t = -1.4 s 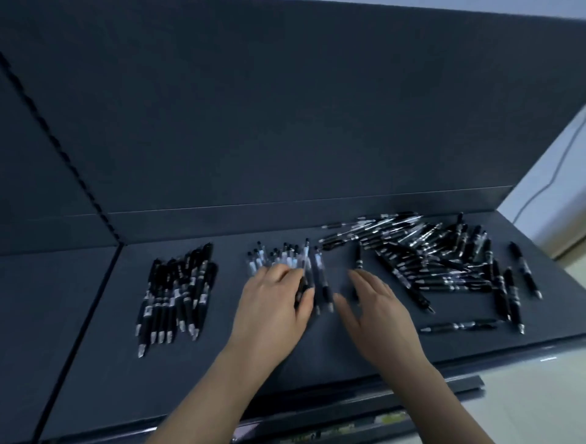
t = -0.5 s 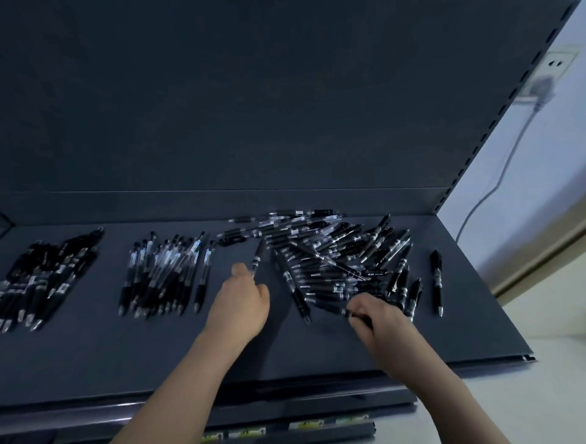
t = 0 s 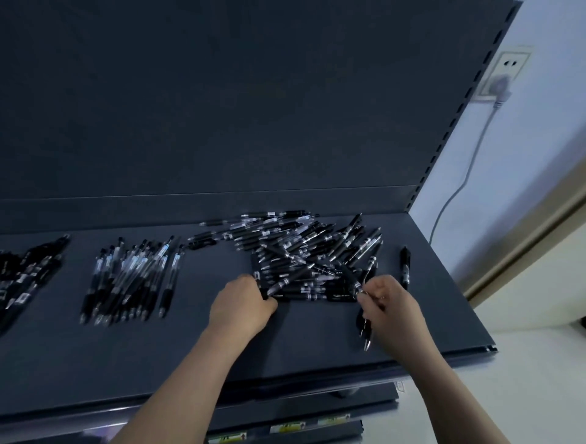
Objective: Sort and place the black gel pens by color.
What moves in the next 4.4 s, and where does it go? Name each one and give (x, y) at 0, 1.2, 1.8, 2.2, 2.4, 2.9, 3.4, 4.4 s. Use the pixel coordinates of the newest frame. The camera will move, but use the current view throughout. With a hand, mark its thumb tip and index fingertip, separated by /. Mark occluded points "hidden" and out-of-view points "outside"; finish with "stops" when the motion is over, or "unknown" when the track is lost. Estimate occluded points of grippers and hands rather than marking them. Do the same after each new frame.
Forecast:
black gel pen: (357, 287) (446, 271) (424, 293) (411, 312) (411, 314) (381, 295) (372, 287) outside
black gel pen: (256, 277) (329, 250) (319, 242) (321, 249) (314, 250) (294, 279) (267, 300) outside
black gel pen: (406, 273) (406, 273) (410, 286) (397, 303) hidden hidden hidden hidden
black gel pen: (369, 328) (369, 328) (369, 328) (372, 320) (399, 309) hidden hidden hidden
left hand: (271, 298)/(258, 300) (339, 252)/(341, 252) (314, 231)/(326, 238) (314, 230)/(317, 239) (290, 214)/(302, 241) (274, 222)/(285, 259) (268, 249)/(268, 264) outside
right hand: (360, 293)/(363, 294) (452, 252)/(444, 262) (403, 275)/(409, 289) (383, 295)/(398, 314) (393, 291)/(397, 306) (374, 304)/(363, 301) (359, 302)/(366, 301) (35, 282)/(32, 282)

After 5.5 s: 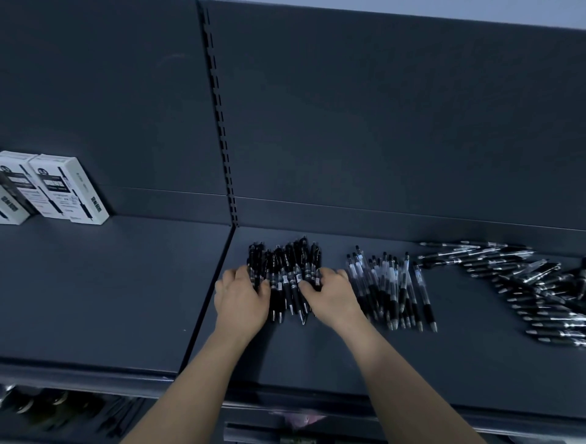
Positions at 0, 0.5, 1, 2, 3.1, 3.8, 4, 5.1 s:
pile of solid black gel pens: (284, 279) (281, 279) (295, 279) (269, 280) stops
small bunch of clear-barrel pens: hidden hidden hidden (529, 267) (520, 269) (547, 290) (544, 290) (453, 247)
left hand: (264, 276)/(244, 263) (262, 277)/(242, 260) (304, 255)/(288, 235) (530, 269)/(520, 261) (534, 284)/(519, 280) (569, 311)/(558, 303) (565, 316)/(553, 305) (456, 257)/(449, 258)
right hand: (300, 280)/(314, 283) (295, 283)/(317, 271) (333, 263)/(349, 244) (582, 298)/(555, 290) outside/(573, 284) outside/(574, 312) outside/(578, 315) (547, 264)/(517, 246)

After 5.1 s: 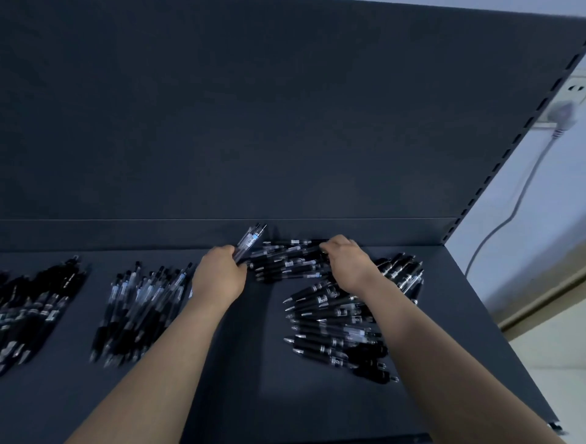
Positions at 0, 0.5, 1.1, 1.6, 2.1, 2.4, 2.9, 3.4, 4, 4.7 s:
small bunch of clear-barrel pens: (241, 252) (246, 250) (246, 246) (223, 268) (111, 280) (109, 280) hidden hidden hidden hidden
clear-barrel gel pen: hidden hidden (343, 245) (303, 259) (191, 283) (172, 293) hidden hidden hidden hidden
left hand: (242, 262)/(237, 264) (247, 258)/(246, 263) (258, 254)/(254, 259) (245, 277)/(239, 284) (111, 290)/(112, 296) (105, 296)/(108, 297) (110, 300)/(109, 289) (112, 296)/(108, 295) (219, 259)/(224, 247) (252, 259)/(254, 248)
right hand: (342, 259)/(322, 242) (351, 260)/(340, 258) (350, 230)/(346, 238) (302, 238)/(298, 257) (188, 264)/(199, 274) (175, 274)/(182, 289) (179, 299)/(190, 309) (181, 297)/(187, 309) (285, 265)/(287, 259) (341, 259)/(329, 254)

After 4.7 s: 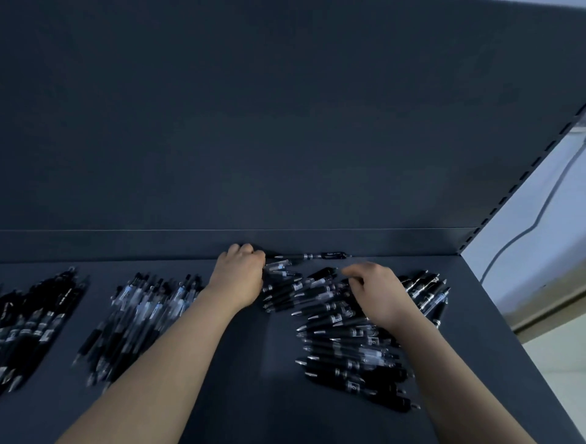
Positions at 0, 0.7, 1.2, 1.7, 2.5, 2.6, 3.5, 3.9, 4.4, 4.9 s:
small bunch of clear-barrel pens: (267, 267) (288, 281) (288, 280) (335, 323) (319, 309) (314, 311) (189, 307) (108, 300) (113, 310) hidden
clear-barrel gel pen: hidden (326, 297) (328, 292) (404, 306) (416, 340) (405, 347) (286, 325) (189, 321) (198, 317) hidden
left hand: (259, 270)/(261, 258) (295, 292)/(282, 289) (291, 293)/(278, 298) (338, 332)/(325, 339) (335, 330)/(321, 329) (331, 332)/(317, 331) (201, 317)/(191, 335) (114, 302)/(95, 317) (122, 309)/(109, 303) (103, 310)/(92, 298)
right hand: (355, 273)/(342, 266) (339, 289)/(336, 292) (342, 288)/(341, 287) (431, 288)/(419, 300) (391, 346)/(399, 353) (388, 355)/(405, 364) (295, 277)/(295, 299) (189, 286)/(192, 296) (195, 300)/(213, 301) (212, 315)/(207, 325)

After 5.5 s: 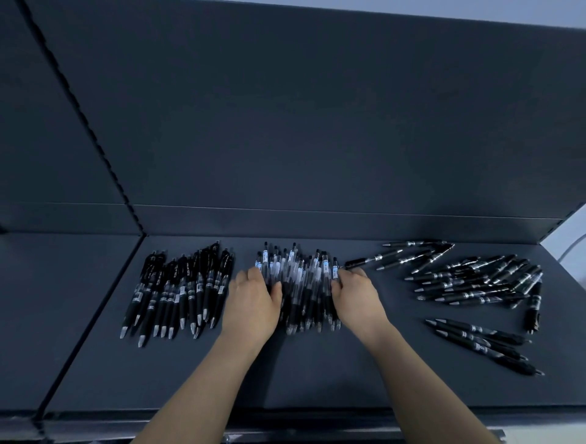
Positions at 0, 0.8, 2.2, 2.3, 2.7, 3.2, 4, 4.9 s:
small bunch of black pens: (483, 343) (483, 343) (483, 329) (493, 330) (490, 326) (463, 299) (479, 290) (486, 326)
black gel pen: hidden hidden hidden hidden hidden (501, 350) (552, 310) (564, 324)
left hand: (276, 277)/(257, 271) (282, 282)/(262, 280) (481, 335)/(463, 312) (493, 339)/(472, 314) (491, 331)/(471, 337) (457, 302)/(456, 316) (483, 296)/(471, 293) (516, 363)/(481, 340)
right hand: (341, 280)/(343, 293) (334, 279)/(340, 288) (521, 349)/(512, 336) (525, 346)/(515, 340) (525, 341)/(512, 318) (497, 324)/(497, 329) (558, 322)/(541, 315) (552, 322)/(572, 328)

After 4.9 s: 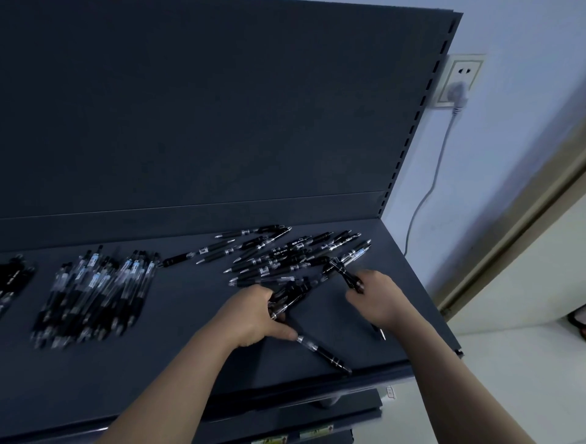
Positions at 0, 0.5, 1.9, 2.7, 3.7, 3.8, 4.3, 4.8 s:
pile of solid black gel pens: (13, 279) (13, 279) outside outside outside outside outside outside
small bunch of black pens: (277, 306) (251, 293) outside hidden hidden hidden hidden hidden
black gel pen: (358, 291) (323, 302) outside hidden hidden hidden hidden hidden
left hand: (299, 337)/(279, 320) (277, 301)/(261, 306) outside outside outside outside outside (101, 266)/(111, 249)
right hand: (351, 292)/(362, 294) (306, 275)/(315, 295) outside outside/(20, 273) outside/(1, 312) outside/(3, 311) outside/(16, 259) (167, 278)/(187, 263)

